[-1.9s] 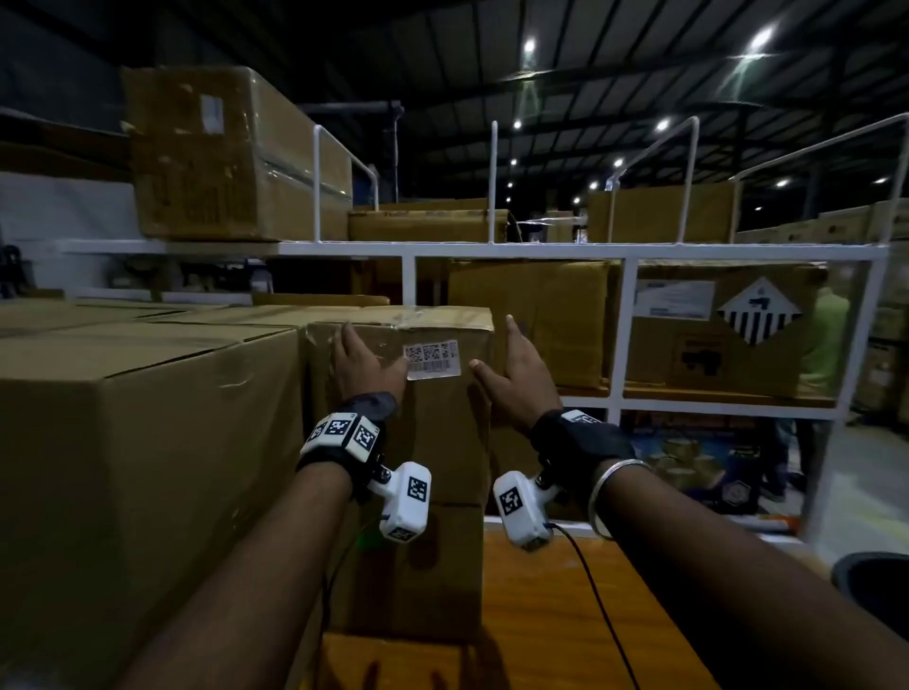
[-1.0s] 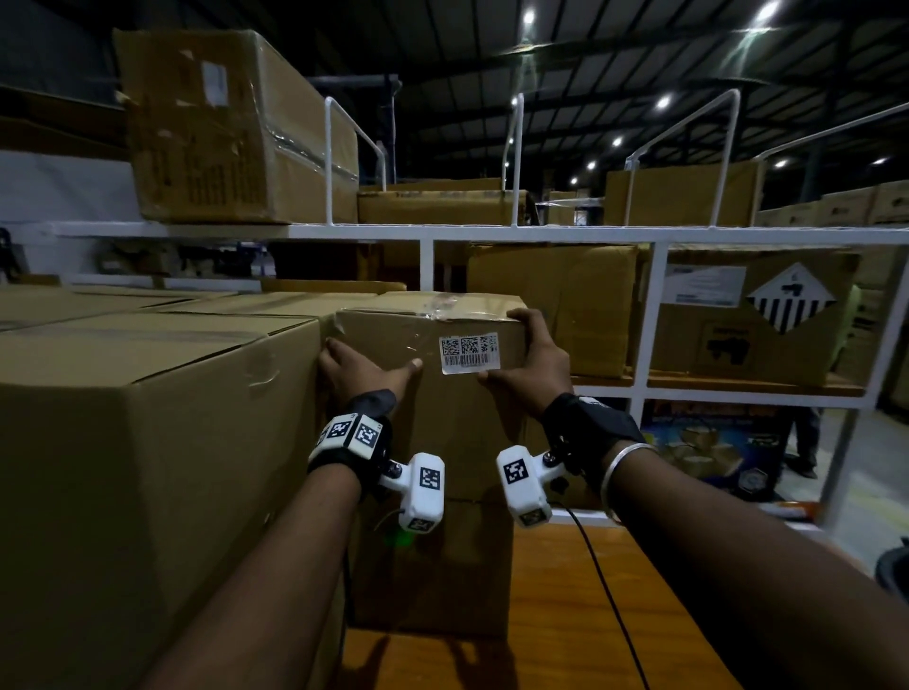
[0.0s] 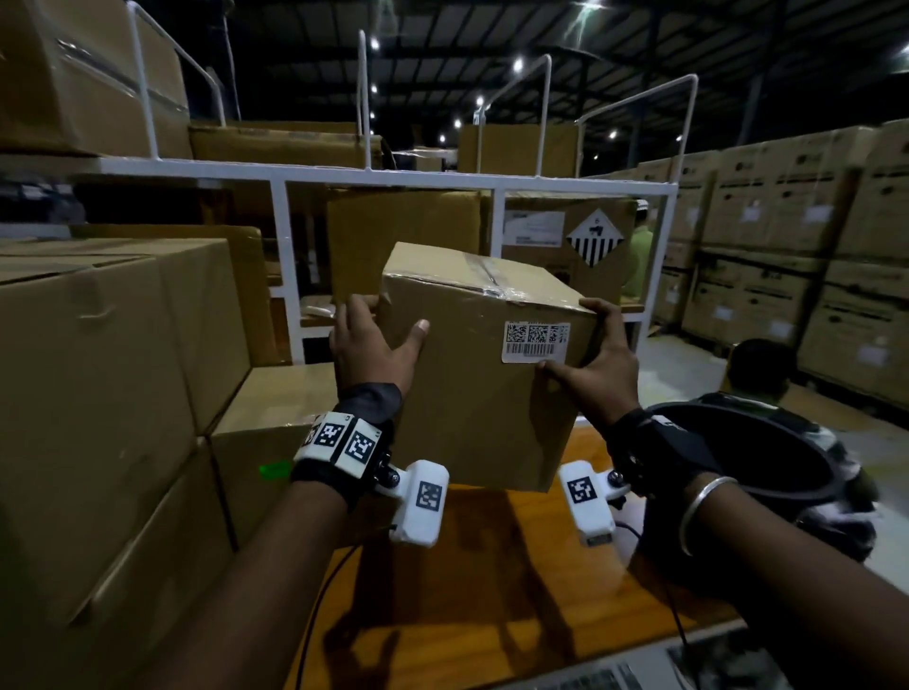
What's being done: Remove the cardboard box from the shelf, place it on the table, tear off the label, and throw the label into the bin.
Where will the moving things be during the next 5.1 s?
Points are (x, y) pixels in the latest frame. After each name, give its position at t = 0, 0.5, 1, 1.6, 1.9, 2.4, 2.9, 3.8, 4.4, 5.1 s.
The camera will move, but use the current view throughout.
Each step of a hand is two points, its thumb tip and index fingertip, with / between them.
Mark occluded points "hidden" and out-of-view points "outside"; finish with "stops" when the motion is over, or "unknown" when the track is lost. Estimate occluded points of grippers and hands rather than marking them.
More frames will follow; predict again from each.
small taped cardboard box: (480, 370) (570, 437) (553, 504) (527, 497) (516, 471) stops
white barcode label: (535, 341) (617, 408) (595, 482) (574, 502) (562, 476) stops
left hand: (423, 322)/(381, 306) (494, 391)/(442, 337) (472, 490)/(442, 446) (528, 496)/(508, 443) (534, 511)/(537, 442) (532, 502)/(530, 427) stops
right hand: (541, 363)/(581, 306) (603, 424)/(634, 366) (579, 496)/(597, 439) (559, 512)/(583, 458) (560, 510)/(584, 455) (558, 495)/(571, 442) (568, 489)/(571, 437) (565, 472)/(565, 463) stops

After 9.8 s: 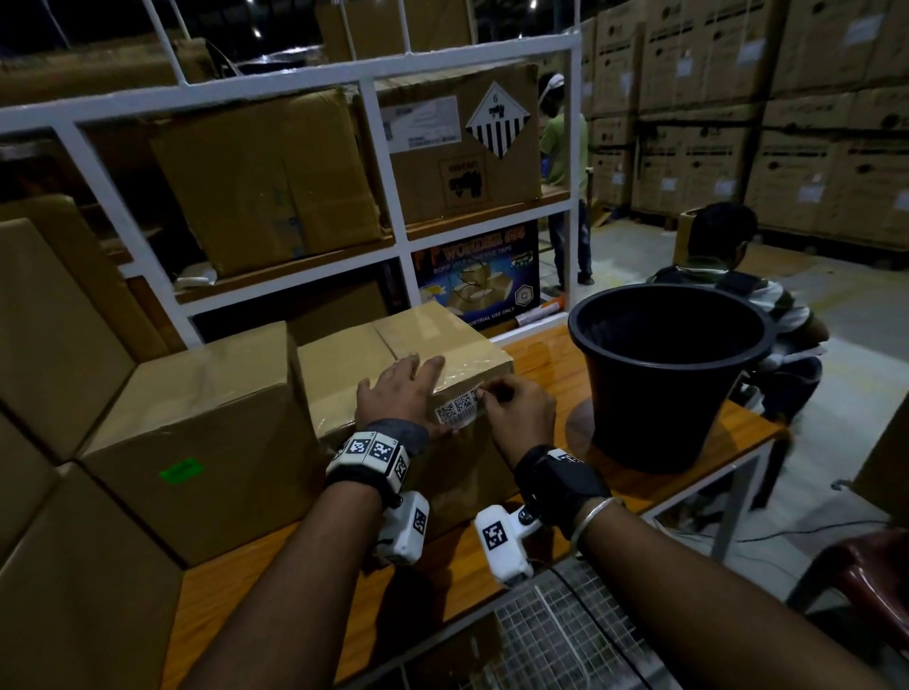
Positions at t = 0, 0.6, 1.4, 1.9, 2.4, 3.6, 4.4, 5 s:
left hand: (459, 428)/(436, 353) (454, 433)/(436, 352) (454, 434)/(437, 353) (454, 435)/(437, 354) (454, 432)/(437, 353) (445, 409)/(438, 352) (445, 412)/(438, 353) (445, 426)/(438, 355)
right hand: (481, 389)/(485, 384) (497, 404)/(499, 403) (491, 408)/(491, 416) (481, 403)/(492, 403) (486, 398)/(490, 397) (480, 391)/(487, 384) (470, 402)/(475, 403) (471, 416)/(484, 405)

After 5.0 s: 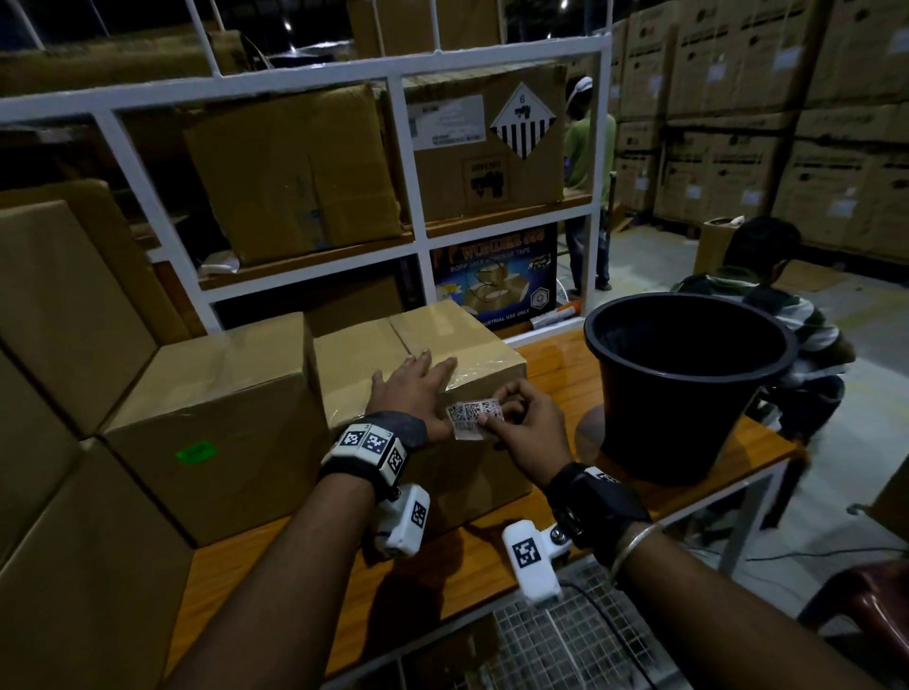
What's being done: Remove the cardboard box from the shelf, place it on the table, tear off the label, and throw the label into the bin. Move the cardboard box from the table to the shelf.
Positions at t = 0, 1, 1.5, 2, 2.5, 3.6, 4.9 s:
white barcode label: (474, 418) (503, 439) (536, 377) (642, 308) (689, 307) hidden hidden
left hand: (456, 424)/(452, 353) (488, 419)/(496, 388) (519, 370)/(511, 339) (631, 317)/(628, 274) (682, 312)/(672, 298) (565, 342)/(558, 337) (433, 421)/(403, 366)
right hand: (482, 416)/(495, 406) (513, 411)/(519, 397) (538, 381)/(547, 360) (650, 316)/(655, 293) (703, 304)/(708, 298) (661, 338)/(657, 331) (459, 428)/(450, 375)

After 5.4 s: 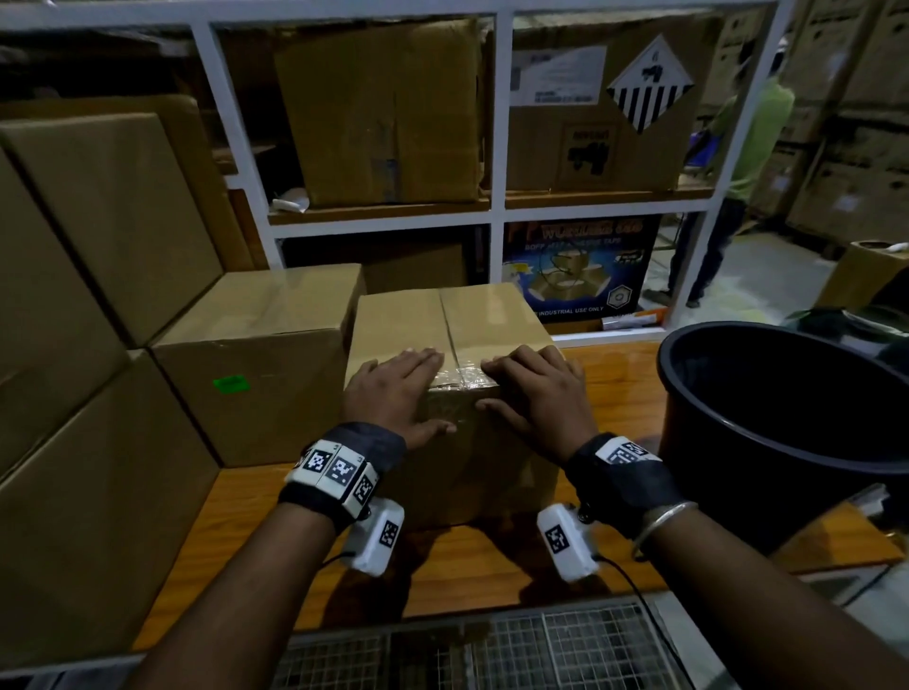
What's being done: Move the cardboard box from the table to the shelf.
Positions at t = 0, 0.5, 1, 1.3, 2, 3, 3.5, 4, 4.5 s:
small taped cardboard box: (452, 405) (452, 405) (452, 405) (456, 411) (477, 425) (465, 422) (478, 404) (509, 387) (537, 381)
left hand: (452, 422)/(437, 348) (455, 412)/(443, 344) (449, 415)/(444, 349) (430, 397)/(427, 364) (374, 379)/(400, 345) (436, 414)/(443, 372) (434, 397)/(436, 350) (488, 379)/(493, 337) (527, 368)/(527, 329)
right hand: (481, 401)/(486, 368) (480, 402)/(486, 367) (475, 423)/(488, 372) (492, 416)/(489, 368) (434, 433)/(445, 391) (514, 435)/(509, 395) (537, 401)/(514, 362) (615, 384)/(632, 364) (712, 420)/(725, 400)

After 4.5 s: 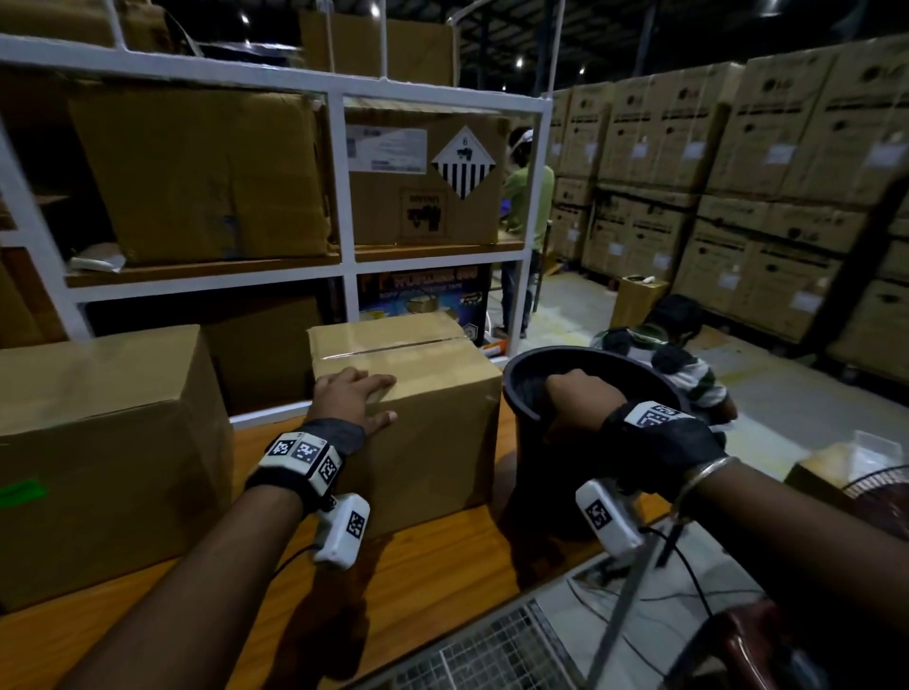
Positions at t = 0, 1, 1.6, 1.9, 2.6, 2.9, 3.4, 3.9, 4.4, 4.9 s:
small taped cardboard box: (406, 420) (436, 394) (454, 363) (462, 357) (519, 329) (533, 324) (541, 323) (551, 314) stops
left hand: (395, 410)/(391, 372) (419, 395)/(410, 359) (429, 363)/(416, 342) (445, 356)/(389, 340) (483, 330)/(469, 325) (500, 326)/(482, 331) (517, 321)/(490, 311) (529, 341)/(502, 345) (529, 371)/(511, 367) (537, 348)/(510, 364)
right hand: (547, 427)/(554, 408) (536, 348)/(531, 334) (493, 337)/(479, 327) (498, 332)/(489, 324) (551, 318)/(546, 312) (567, 315)/(562, 309) (571, 314)/(565, 307) (575, 336)/(579, 330) (597, 353)/(602, 347) (585, 337)/(590, 334)

